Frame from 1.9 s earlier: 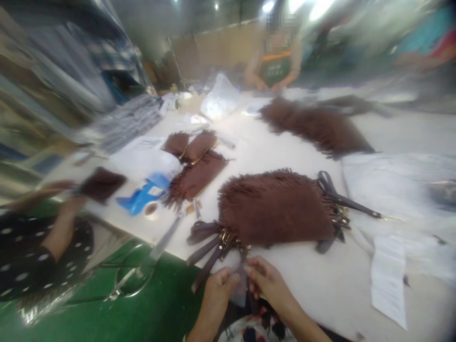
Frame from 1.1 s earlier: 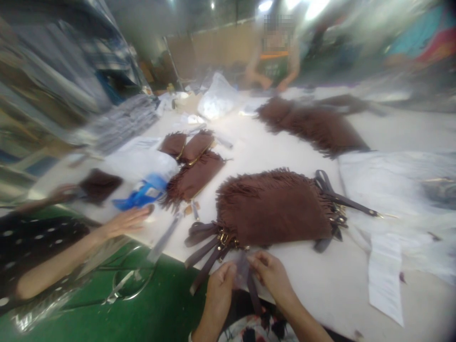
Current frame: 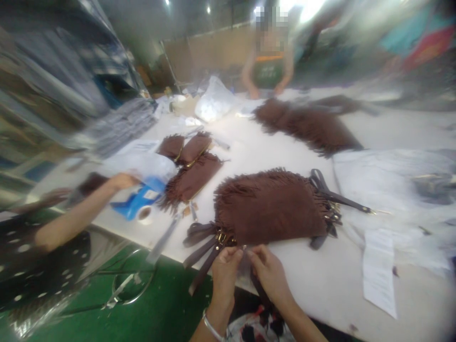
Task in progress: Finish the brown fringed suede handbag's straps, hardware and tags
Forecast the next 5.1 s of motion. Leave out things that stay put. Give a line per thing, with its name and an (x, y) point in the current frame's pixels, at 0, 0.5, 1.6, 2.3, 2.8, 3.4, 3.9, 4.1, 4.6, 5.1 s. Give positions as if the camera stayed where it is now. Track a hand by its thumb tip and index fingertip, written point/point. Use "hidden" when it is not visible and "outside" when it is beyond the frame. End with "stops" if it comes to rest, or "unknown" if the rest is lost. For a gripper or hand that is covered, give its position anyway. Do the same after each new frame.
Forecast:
dark brown wrist strap: (261, 292) (263, 304) (261, 298) (259, 300) (260, 301) (261, 306) (259, 300) (260, 300) (259, 302) (263, 302)
left hand: (242, 250)/(241, 250) (244, 248)/(243, 253) (243, 251)/(241, 254) (248, 260)/(245, 256) (244, 255)/(244, 256) (245, 260)/(244, 255) (243, 254)/(241, 252) (244, 253)/(240, 253) (249, 255)/(243, 254) (244, 254)/(245, 255)

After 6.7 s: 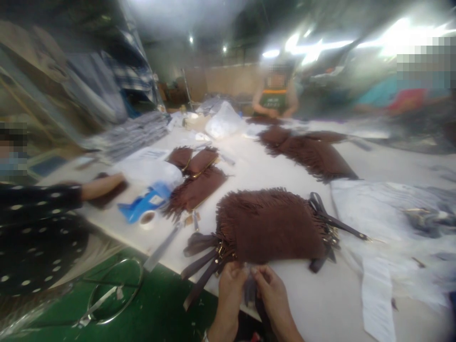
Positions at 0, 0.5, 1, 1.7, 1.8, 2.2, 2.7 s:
dark brown wrist strap: (262, 314) (262, 316) (257, 314) (256, 313) (257, 315) (257, 323) (261, 329)
left hand: (249, 266)/(244, 264) (246, 269)/(242, 269) (244, 269)/(244, 274) (243, 273)/(244, 273) (244, 276)/(245, 273) (248, 282)/(246, 272) (246, 273)/(244, 272)

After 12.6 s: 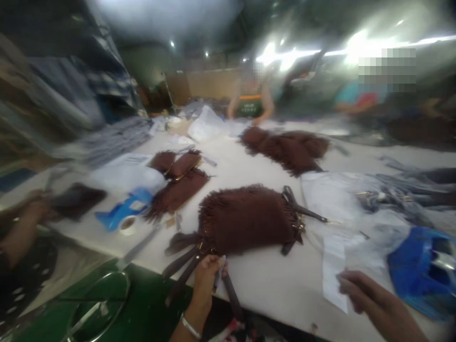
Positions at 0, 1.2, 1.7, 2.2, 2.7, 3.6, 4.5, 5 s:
grey translucent hang tag: (219, 273) (223, 279) (223, 281) (224, 281) (224, 281) (227, 275) (230, 277) (230, 279)
dark brown wrist strap: (233, 298) (233, 299) (233, 300) (235, 302) (235, 308) (230, 306) (239, 304) (239, 309)
right hand: (345, 288)/(345, 285) (230, 260)/(224, 264) (231, 258)/(224, 253) (234, 261)/(229, 256) (231, 263)/(226, 267) (231, 269)/(226, 265) (229, 269)/(229, 268) (227, 270)/(224, 268)

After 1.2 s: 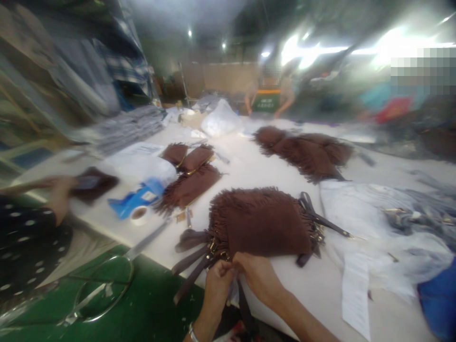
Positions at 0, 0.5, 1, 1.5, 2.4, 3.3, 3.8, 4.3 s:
grey translucent hang tag: (234, 286) (235, 288) (236, 288) (236, 289) (239, 282) (243, 286) (244, 288) (238, 289)
dark brown wrist strap: (245, 310) (246, 311) (248, 314) (248, 320) (243, 317) (253, 317) stops
right hand: (244, 267)/(237, 270) (245, 265)/(236, 258) (247, 268)/(242, 262) (245, 270)/(238, 273) (244, 277)/(238, 271) (244, 277)/(242, 275) (243, 279)/(238, 275) (238, 276)/(239, 279)

